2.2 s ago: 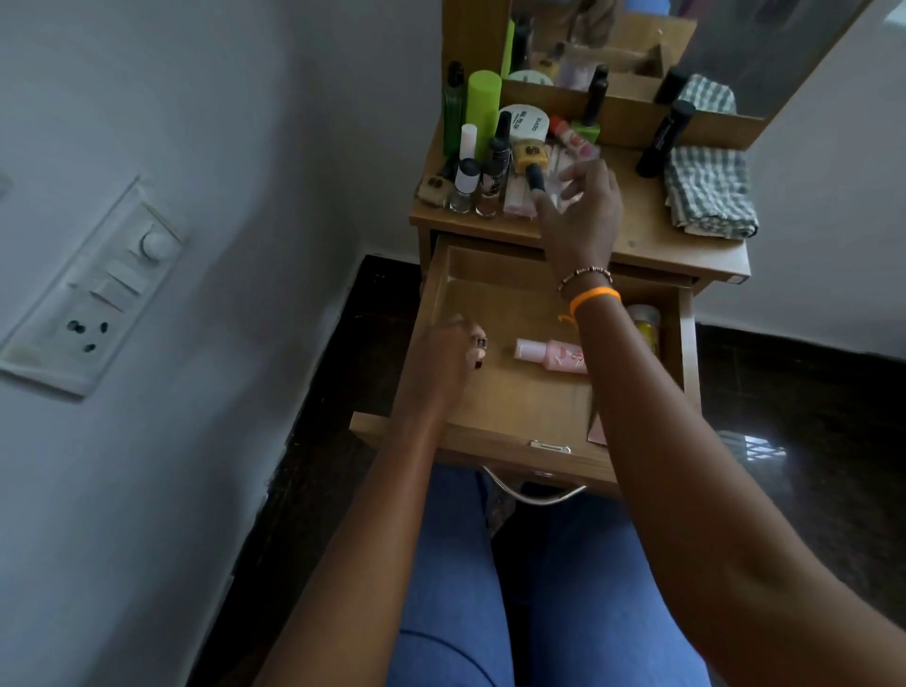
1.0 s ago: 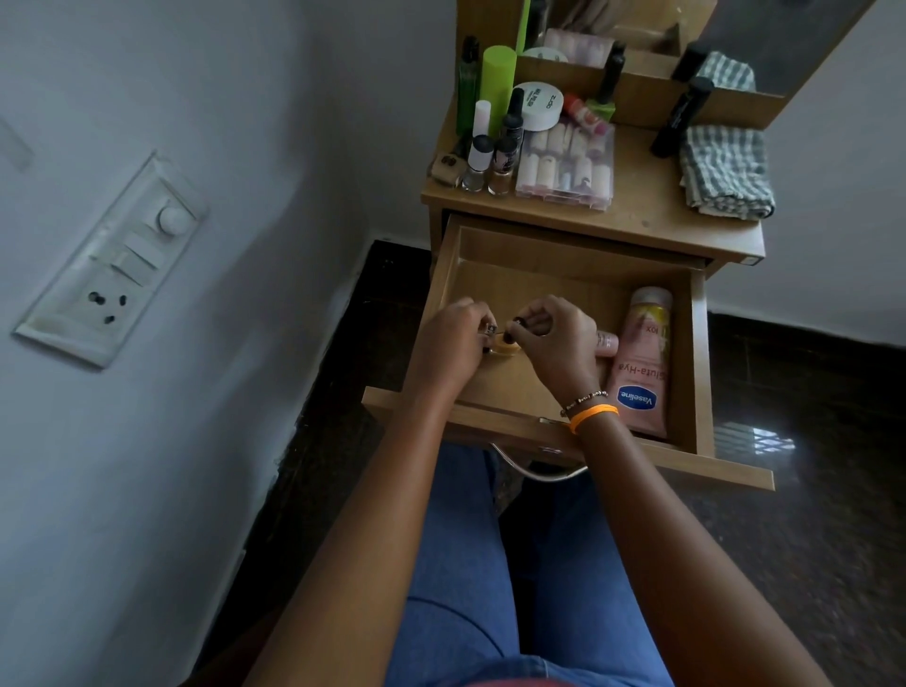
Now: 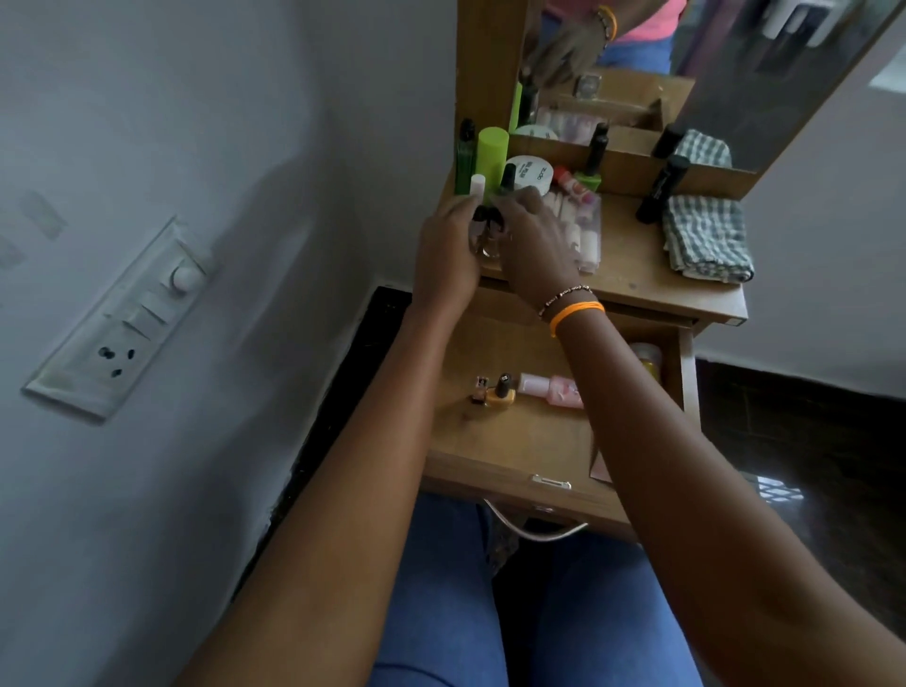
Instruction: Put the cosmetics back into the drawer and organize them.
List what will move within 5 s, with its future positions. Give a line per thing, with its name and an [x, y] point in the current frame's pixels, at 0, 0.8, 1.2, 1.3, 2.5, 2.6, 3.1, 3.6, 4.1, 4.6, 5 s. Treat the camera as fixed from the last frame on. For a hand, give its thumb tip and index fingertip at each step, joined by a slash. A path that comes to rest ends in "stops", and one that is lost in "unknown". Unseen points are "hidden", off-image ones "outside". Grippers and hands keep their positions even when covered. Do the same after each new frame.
clear nail polish with black cap: [480, 227] [472, 391] [451, 426] [448, 427] [441, 438] stops
brown nail polish with black cap: [494, 234] [504, 391] [475, 433] [469, 435] [461, 442] stops
beige square nail polish bottle: [446, 233] [446, 233] [446, 233] [446, 233] hidden hidden [440, 248] [446, 351] [454, 395] [445, 406] [441, 408]
pale glass nail polish with black cap: [504, 209] [504, 209] [504, 209] [504, 209] [501, 218] [502, 217] [499, 242] [507, 378] [488, 419] [475, 417] [468, 420]
left hand: [467, 227]/[477, 190] [480, 384]/[487, 366] [441, 421]/[454, 414] [440, 424]/[450, 415] [469, 234]/[456, 229] [463, 232]/[453, 233] [451, 254]/[424, 241] [459, 367]/[442, 337] [469, 399]/[455, 387] [453, 403]/[443, 405] [450, 401]/[441, 401]
right hand: [508, 230]/[493, 196] [504, 394]/[502, 372] [479, 447]/[466, 426] [476, 451]/[460, 429] [512, 223]/[502, 182] [505, 222]/[500, 188] [506, 236]/[508, 212] [508, 369]/[504, 349] [498, 421]/[482, 397] [479, 425]/[473, 406] [476, 425]/[468, 406]

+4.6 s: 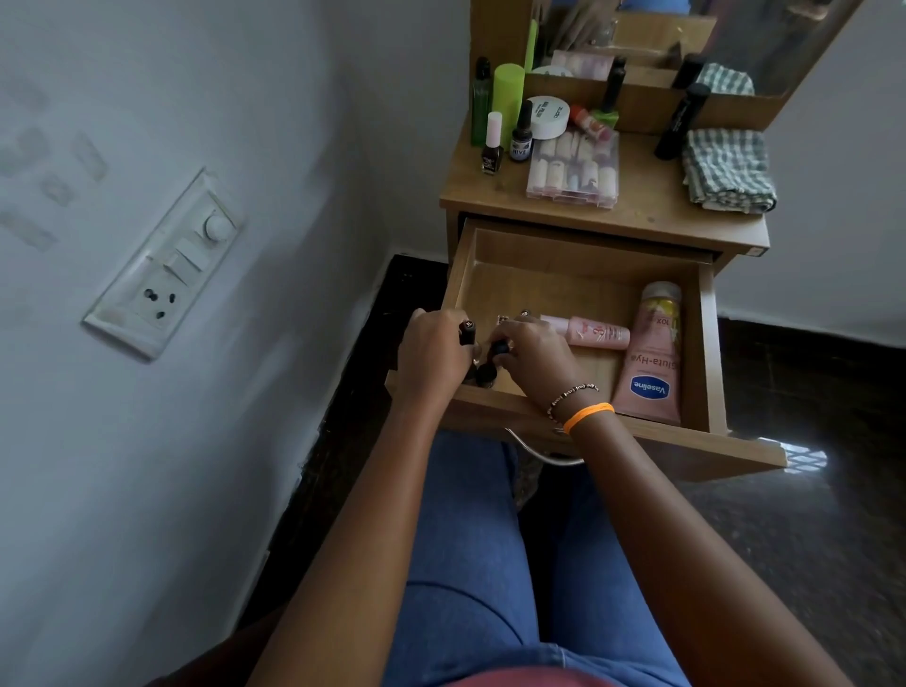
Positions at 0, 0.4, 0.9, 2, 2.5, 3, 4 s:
yellow nail polish bottle: [522, 327] [522, 327] [522, 327] [522, 327] [522, 327] [522, 331] [487, 335]
small nail polish with metallic cap: [501, 326] [501, 326] [501, 326] [501, 326] [501, 326] [496, 329] [465, 339]
left hand: [475, 338]/[466, 340] [472, 336]/[463, 336] [462, 337]/[461, 328] [440, 340]/[459, 327] [469, 314]/[475, 308] [501, 309]/[501, 306] [476, 328]/[466, 323]
right hand: [500, 358]/[494, 342] [497, 359]/[489, 343] [497, 355]/[486, 341] [498, 369]/[488, 367] [549, 319]/[549, 299] [529, 323]/[527, 314] [486, 338]/[484, 332]

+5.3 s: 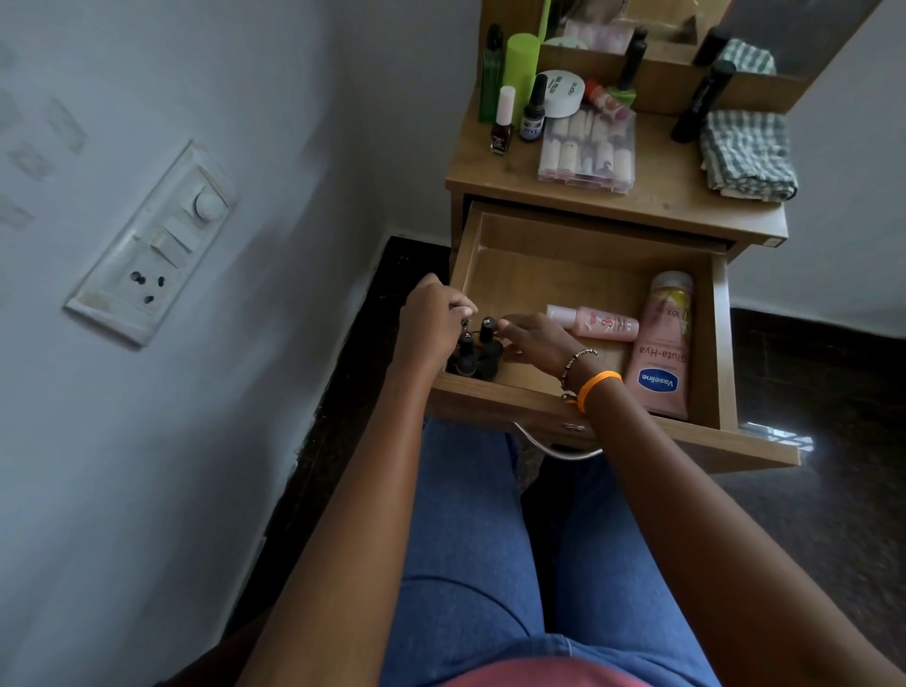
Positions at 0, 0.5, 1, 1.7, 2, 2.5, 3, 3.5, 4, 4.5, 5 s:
dark nail polish with white cap: [503, 122] [503, 122] [503, 122] [504, 157] [484, 272] [472, 310] [471, 311] [474, 310] hidden hidden hidden
black nail polish bottle with white label: [534, 113] [534, 113] [534, 113] [526, 148] [503, 284] [490, 320] [486, 326] stops
green nail polish with tall black cap: [623, 86] [623, 86] [623, 86] [623, 86] [623, 86] [623, 86] [623, 86] [623, 86] [623, 86] [630, 83] [686, 102]
orange and pink lip balm tube: [606, 102] [606, 102] [606, 102] [606, 102] [606, 102] [606, 102] [606, 102] [606, 102] [606, 102] [603, 95] [635, 102]
left hand: [464, 302]/[471, 306] [464, 296]/[474, 302] [483, 153]/[492, 113] [502, 134]/[508, 129] [490, 262]/[496, 247] [474, 298]/[478, 290] [462, 287]/[472, 294] [469, 280]/[480, 284] [567, 172]/[575, 168] [595, 141]/[617, 89] [621, 112]/[623, 105]
right hand: [499, 324]/[493, 341] [502, 337]/[483, 340] [564, 152]/[547, 122] [544, 143]/[533, 125] [511, 275]/[503, 259] [503, 320]/[493, 308] [509, 328]/[492, 320] [519, 306]/[503, 304] [639, 123]/[622, 100] [657, 58]/[648, 56] [736, 93]/[727, 72]

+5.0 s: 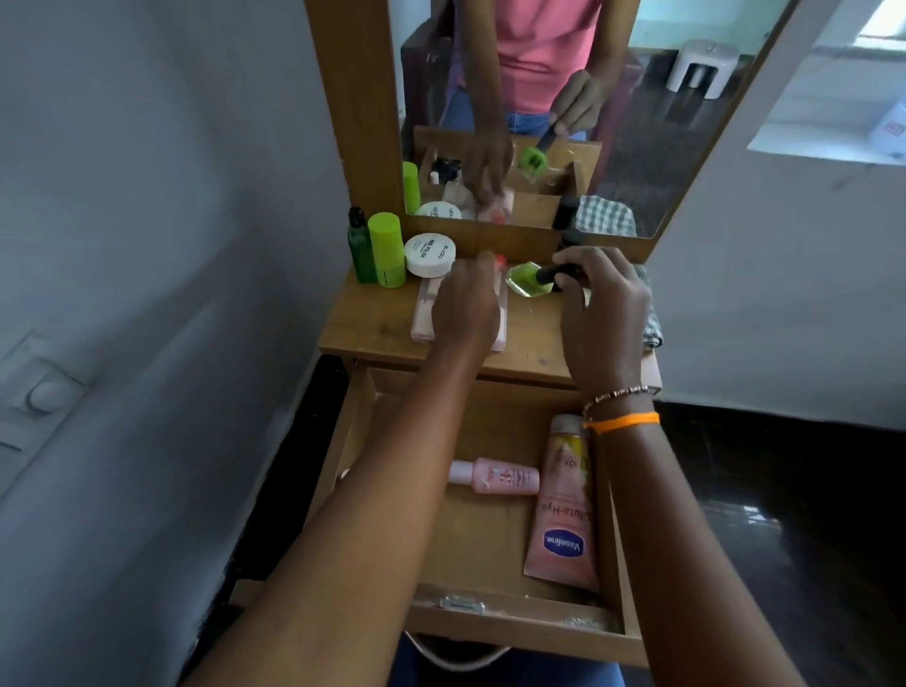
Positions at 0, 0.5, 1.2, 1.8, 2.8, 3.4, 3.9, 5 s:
green nail polish with tall black cap: [532, 279] [408, 454] [369, 466] stops
orange and pink lip balm tube: [500, 265] [387, 411] [341, 425] [369, 412] [400, 470] [395, 462] [387, 467] [387, 467]
lime green cylindrical bottle: [388, 251] [388, 251] [388, 251] [388, 251] [388, 251] [388, 251] [388, 251] [371, 259]
left hand: [484, 279]/[488, 269] [361, 435]/[370, 414] [345, 449]/[343, 433] [350, 444]/[352, 414] [359, 459]/[365, 436] [352, 449]/[365, 435] [348, 434]/[364, 424] [341, 256]/[342, 241]
right hand: [570, 276]/[558, 259] [425, 440]/[410, 414] [377, 459]/[362, 439] [382, 440]/[372, 415] [400, 476]/[403, 480] [404, 475]/[401, 469] [411, 444]/[405, 441] [390, 253]/[381, 217]

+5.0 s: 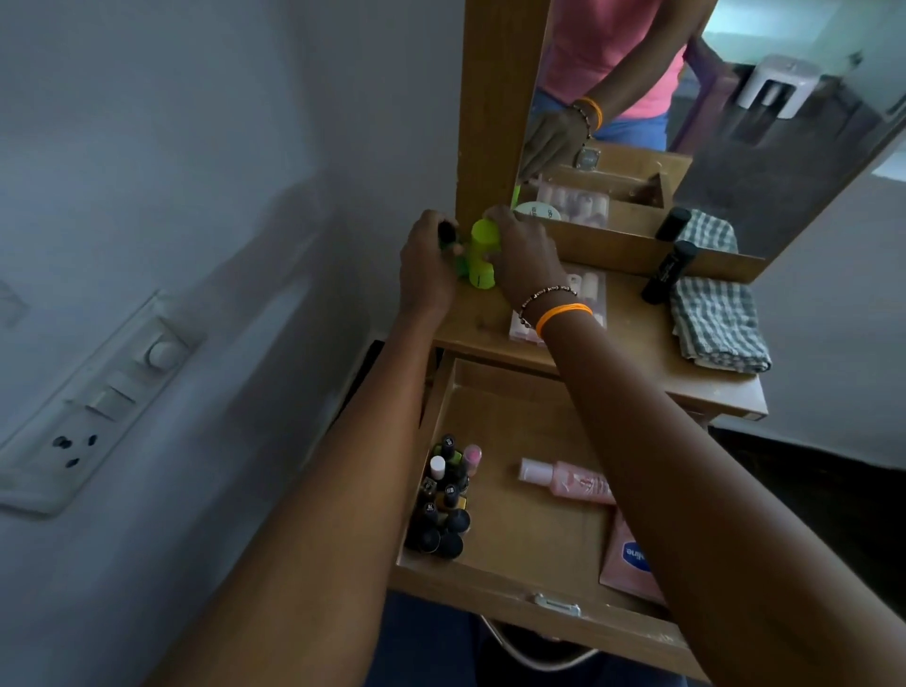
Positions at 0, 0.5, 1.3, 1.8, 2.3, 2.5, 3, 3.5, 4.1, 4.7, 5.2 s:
dark green spray bottle: [453, 249] [433, 337] [423, 417] [419, 417] [467, 427] [490, 423] [495, 427] [478, 429] [478, 426] [477, 427] [503, 414]
lime green cylindrical bottle: [483, 254] [487, 396] [468, 441] [447, 433] [447, 433] [447, 433] [456, 421] [456, 422] [455, 422] [456, 416] [458, 409]
left hand: [447, 248]/[449, 232] [415, 317]/[416, 303] [407, 413]/[416, 385] [409, 413]/[417, 385] [457, 431]/[465, 398] [469, 428]/[464, 386] [452, 422]/[466, 393] [441, 423]/[463, 390] [425, 449]/[436, 425] [437, 426]/[444, 381] [458, 415]/[464, 377]
right hand: [498, 250]/[493, 212] [504, 398]/[510, 352] [488, 437]/[478, 398] [495, 448]/[478, 425] [469, 452]/[475, 396] [481, 450]/[494, 408] [488, 452]/[501, 418] [497, 453]/[496, 418] [508, 450]/[497, 405] [489, 453]/[485, 409] [498, 430]/[514, 404]

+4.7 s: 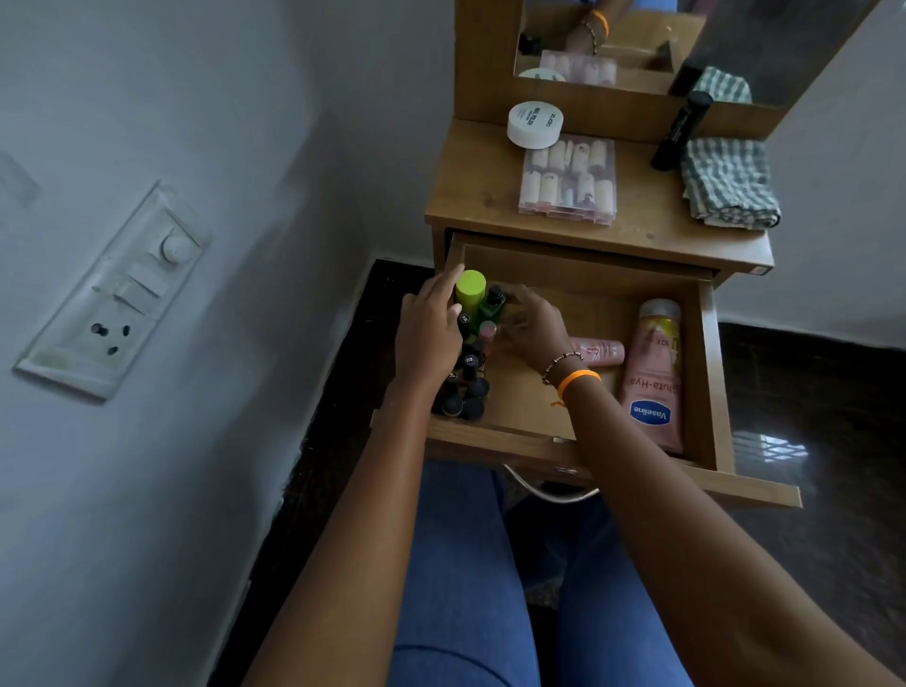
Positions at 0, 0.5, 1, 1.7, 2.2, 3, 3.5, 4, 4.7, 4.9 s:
dark green spray bottle: [490, 306] [515, 292] [481, 254] [477, 267] stops
lime green cylindrical bottle: [470, 293] [471, 288] [475, 284] [518, 280] [506, 275] stops
slim black spray can: [681, 130] [681, 130] [681, 130] [681, 130] [681, 130] [683, 118] [645, 150] [646, 149] [537, 309] [535, 319]
round white jar: [534, 125] [534, 125] [534, 125] [534, 125] [534, 125] [534, 125] [539, 122] [521, 121] [446, 278] [442, 296]
left hand: [452, 304]/[455, 260] [472, 295]/[475, 257] [477, 289]/[475, 252] [452, 282]/[473, 271] [460, 278]/[476, 263] [531, 181]/[541, 151] [532, 116]/[519, 136] [505, 138]/[501, 137] [441, 284]/[423, 266] [427, 304]/[421, 280]
right hand: [503, 330]/[497, 290] [510, 308]/[525, 283] [514, 296]/[499, 269] [507, 305]/[522, 294] [512, 303]/[522, 294] [675, 138]/[697, 87] [645, 153]/[662, 130] [643, 152]/[665, 124] [533, 309]/[551, 278] [539, 312]/[556, 277]

